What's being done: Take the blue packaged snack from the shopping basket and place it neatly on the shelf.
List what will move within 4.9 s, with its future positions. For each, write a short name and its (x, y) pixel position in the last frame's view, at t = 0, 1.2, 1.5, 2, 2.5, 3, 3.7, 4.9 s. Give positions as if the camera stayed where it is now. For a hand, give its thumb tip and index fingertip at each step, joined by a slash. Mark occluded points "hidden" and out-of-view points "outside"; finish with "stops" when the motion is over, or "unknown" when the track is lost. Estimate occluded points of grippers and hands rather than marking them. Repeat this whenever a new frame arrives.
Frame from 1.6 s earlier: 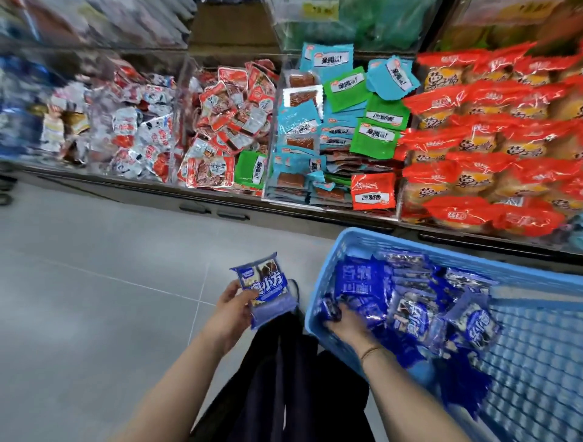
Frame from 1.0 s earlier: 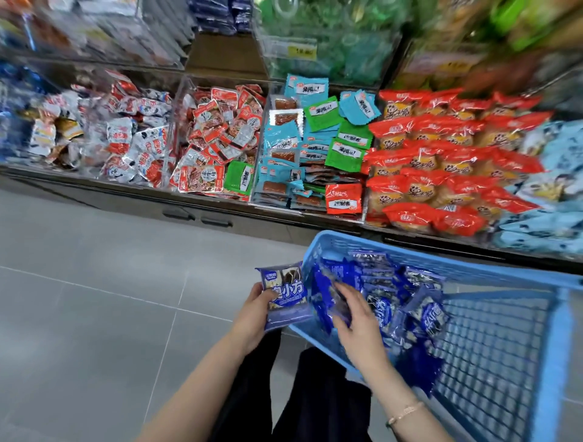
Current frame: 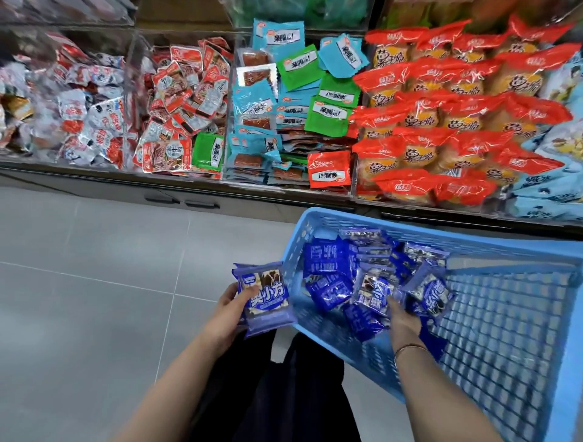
blue snack packet: (265, 296) (101, 303) (4, 305) (1, 216) (0, 25) outside outside outside
blue snack packet: (375, 292) (334, 302) (219, 299) (117, 195) (143, 7) outside outside outside
left hand: (259, 289)/(259, 285) (67, 308)/(88, 294) outside outside outside outside outside outside
right hand: (385, 295)/(397, 317) (337, 317)/(336, 324) (223, 311)/(218, 315) (132, 207)/(122, 214) (145, 17)/(167, 24) outside outside outside

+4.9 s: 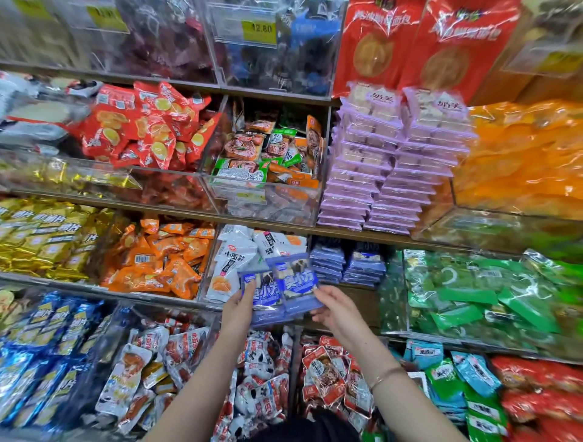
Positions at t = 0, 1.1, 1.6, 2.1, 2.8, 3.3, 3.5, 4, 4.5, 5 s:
blue snack packet: (261, 293) (266, 297) (270, 295) (359, 274) (371, 254) (371, 254) (371, 254) (371, 254) hidden hidden
blue snack packet: (296, 283) (330, 251) (329, 250) (329, 250) (329, 250) (329, 250) (329, 250) (329, 250) hidden hidden
left hand: (252, 277)/(251, 287) (255, 281)/(262, 292) (259, 280)/(261, 287) (279, 303)/(266, 302) (276, 302)/(266, 301) (281, 361)/(271, 352) outside outside outside outside
right hand: (311, 293)/(308, 293) (336, 260)/(343, 255) (277, 311)/(285, 304) (368, 287)/(369, 284) (374, 271)/(377, 269) (366, 375)/(362, 365) outside/(374, 436) outside outside outside

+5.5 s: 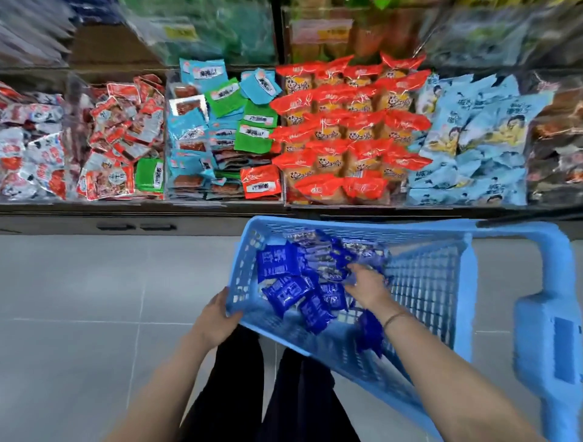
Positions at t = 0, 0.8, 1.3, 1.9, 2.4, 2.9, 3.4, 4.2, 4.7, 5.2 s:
blue snack packet: hidden hidden (320, 300) (320, 271) (182, 247) (83, 203) (102, 85) outside outside outside
blue snack packet: hidden hidden hidden (255, 267) (119, 245) outside outside outside outside outside
blue snack packet: hidden hidden hidden hidden (97, 238) outside outside outside outside outside
left hand: (240, 311)/(229, 287) (239, 311)/(229, 284) (296, 292)/(288, 274) (238, 262)/(263, 265) (117, 260)/(127, 248) outside outside outside outside outside
right hand: (346, 285)/(348, 266) (325, 280)/(338, 251) (328, 293)/(328, 288) (328, 273)/(311, 269) (178, 241)/(178, 226) (88, 224)/(74, 209) (95, 87)/(125, 97) outside outside outside

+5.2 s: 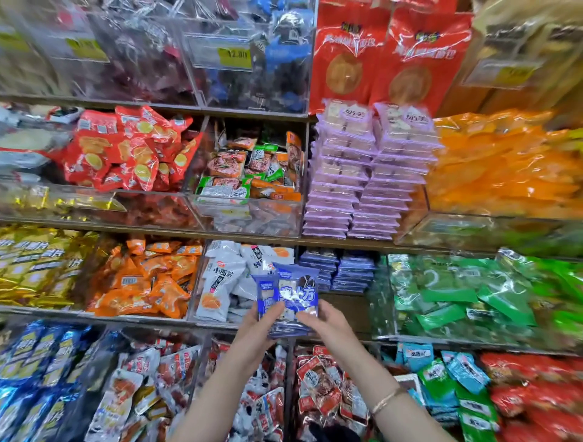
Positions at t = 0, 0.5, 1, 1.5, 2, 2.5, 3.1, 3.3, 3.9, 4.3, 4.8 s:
blue snack packet: (297, 293) (356, 267) (360, 259) (360, 259) (360, 259) (360, 259) (360, 259) (360, 259) hidden hidden hidden
blue snack packet: (271, 303) (266, 299) (278, 294) (320, 310) (311, 308) stops
left hand: (287, 303)/(276, 300) (263, 299)/(257, 298) (271, 301)/(267, 297) (281, 323)/(256, 291) (274, 349)/(252, 304) (276, 350)/(252, 300) outside outside outside outside outside
right hand: (293, 313)/(294, 303) (356, 275)/(356, 273) (354, 275)/(357, 273) (337, 319)/(333, 311) (325, 318)/(326, 315) (322, 329)/(326, 315) outside outside outside outside outside

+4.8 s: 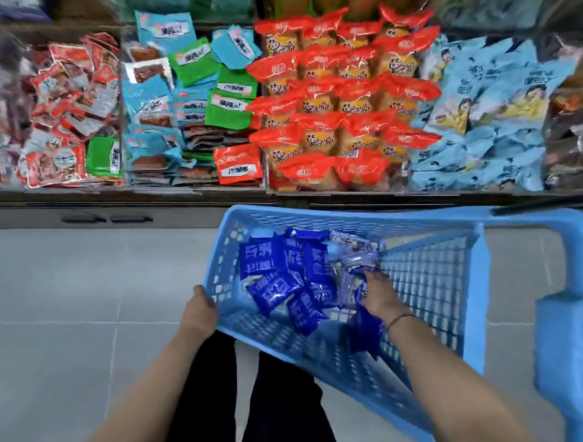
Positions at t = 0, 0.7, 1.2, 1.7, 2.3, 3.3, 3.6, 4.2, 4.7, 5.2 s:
blue snack packet: (353, 284) (343, 298) (326, 288) (290, 303) (292, 294) (192, 295) (163, 290) (207, 280) (223, 266) (235, 286)
blue snack packet: hidden (299, 304) (263, 268) (272, 270) (245, 254) hidden hidden hidden hidden hidden
blue snack packet: (307, 312) (307, 312) (307, 312) (307, 312) (307, 312) (307, 312) (306, 310) (317, 298) (273, 264) (286, 288)
left hand: (208, 303)/(207, 297) (272, 282)/(261, 271) (260, 277)/(266, 274) (273, 280)/(272, 289) (233, 246)/(237, 249) (191, 296)/(189, 289) (162, 288)/(165, 284) (208, 279)/(204, 278) (236, 267)/(232, 260) (255, 284)/(248, 280)
right hand: (370, 297)/(365, 269) (334, 304)/(360, 282) (315, 285)/(305, 278) (298, 307)/(286, 296) (306, 294)/(308, 279) (309, 304)/(316, 299) (315, 323)/(325, 326) (326, 306)/(327, 299) (257, 301)/(251, 284) (256, 312)/(313, 258)

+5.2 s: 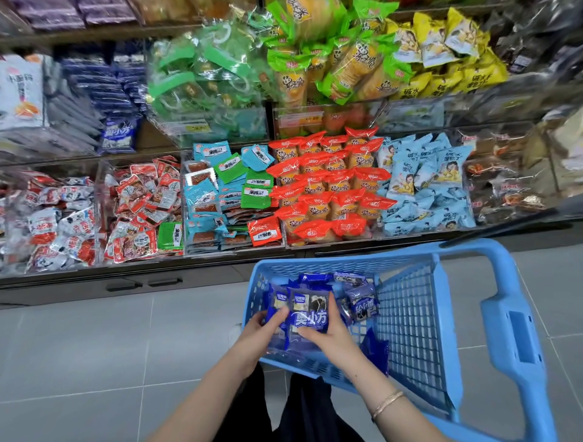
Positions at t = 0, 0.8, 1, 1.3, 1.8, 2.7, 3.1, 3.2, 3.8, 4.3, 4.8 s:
blue snack packet: (309, 316) (208, 327) (198, 325) (189, 324) (233, 301) (116, 317) (11, 319) outside outside outside outside
blue snack packet: (281, 297) (281, 297) (278, 296) (281, 297) (266, 286) (149, 330) (76, 297) (73, 285) (88, 146) (68, 56) (68, 58)
left hand: (292, 309)/(283, 311) (210, 330)/(209, 331) (200, 324)/(202, 325) (190, 322)/(190, 324) (237, 302)/(242, 304) (118, 334)/(143, 306) (7, 329)/(36, 314) outside/(25, 306) outside outside outside
right hand: (294, 330)/(326, 290) (303, 325)/(302, 327) (292, 304)/(295, 312) (295, 304)/(298, 309) (284, 296)/(280, 288) (145, 332)/(168, 270) (116, 283)/(124, 286) (115, 279)/(125, 283) (108, 163)/(107, 167) (82, 65)/(77, 67) (88, 67)/(80, 64)

